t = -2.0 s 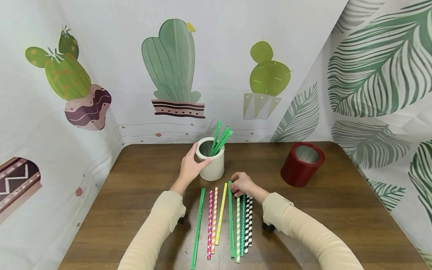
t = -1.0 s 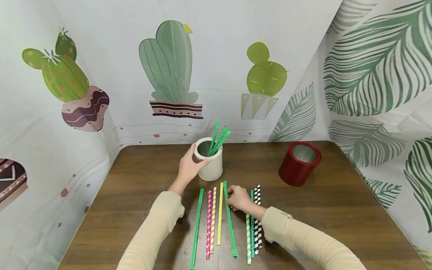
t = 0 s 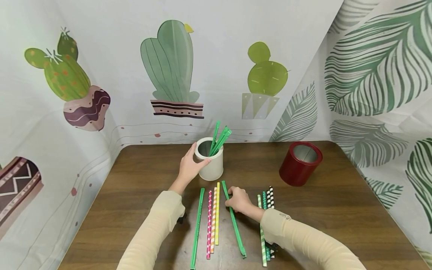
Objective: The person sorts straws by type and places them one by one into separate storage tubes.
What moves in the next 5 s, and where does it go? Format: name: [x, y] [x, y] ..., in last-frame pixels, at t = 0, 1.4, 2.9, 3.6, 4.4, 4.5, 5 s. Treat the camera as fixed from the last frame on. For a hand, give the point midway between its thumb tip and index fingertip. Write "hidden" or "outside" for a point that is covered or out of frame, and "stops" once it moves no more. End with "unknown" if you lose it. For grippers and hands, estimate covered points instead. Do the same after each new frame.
green wrapped straw: [234, 220] [232, 146] [228, 135] [223, 140] [222, 142] [222, 142] hidden
right hand: [228, 199] [236, 133] [232, 132] [225, 143] [221, 147] stops

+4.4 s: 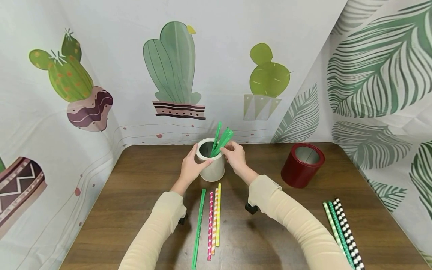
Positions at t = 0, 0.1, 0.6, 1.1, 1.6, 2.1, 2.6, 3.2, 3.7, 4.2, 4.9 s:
right hand: [222, 148] [222, 149] [223, 151] [229, 159] [220, 174] [210, 189] [202, 198] [197, 201] [194, 201] stops

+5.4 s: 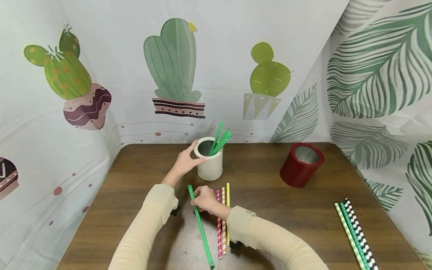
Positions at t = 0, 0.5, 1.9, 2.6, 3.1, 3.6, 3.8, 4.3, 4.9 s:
green wrapped straw: [201, 227] [208, 222] [223, 133] [234, 121] [229, 134] [227, 138] [226, 142] [222, 143] [220, 142]
right hand: [193, 201] [202, 195] [233, 115] [247, 112] [238, 127] [234, 135] [231, 140] [224, 148] [221, 147]

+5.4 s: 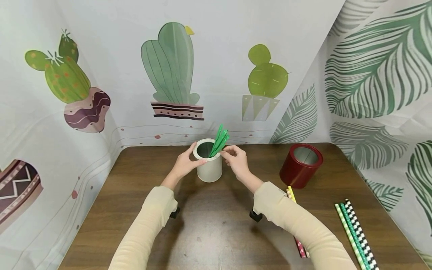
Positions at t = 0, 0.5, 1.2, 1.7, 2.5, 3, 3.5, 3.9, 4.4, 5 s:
left hand: [201, 151] [202, 150] [201, 151] [201, 151] [201, 151] [201, 151] [200, 152] [199, 155] [224, 172] [253, 184]
right hand: [223, 152] [236, 161] [259, 168] [282, 163] [323, 150] [326, 153] [320, 155] stops

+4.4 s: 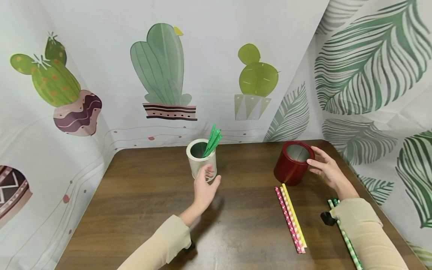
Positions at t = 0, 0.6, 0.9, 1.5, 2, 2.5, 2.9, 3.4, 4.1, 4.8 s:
pink patterned straw: [288, 220] [288, 220] [288, 220] [288, 220] [288, 220] [286, 214] [285, 215] [274, 215] [270, 189] [271, 137]
left hand: [217, 172] [246, 183] [256, 187] [274, 192] [282, 194] [281, 197] [280, 200] [277, 202] [271, 173] [262, 126]

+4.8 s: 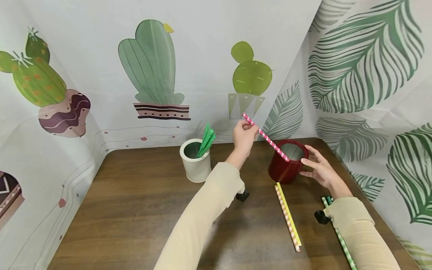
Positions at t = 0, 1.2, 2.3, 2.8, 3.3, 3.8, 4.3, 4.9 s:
pink patterned straw: [266, 137] [279, 145] [282, 149] stops
left hand: [256, 125] [278, 138] [275, 154] [273, 172] [277, 187] [281, 194] [282, 195] [278, 196]

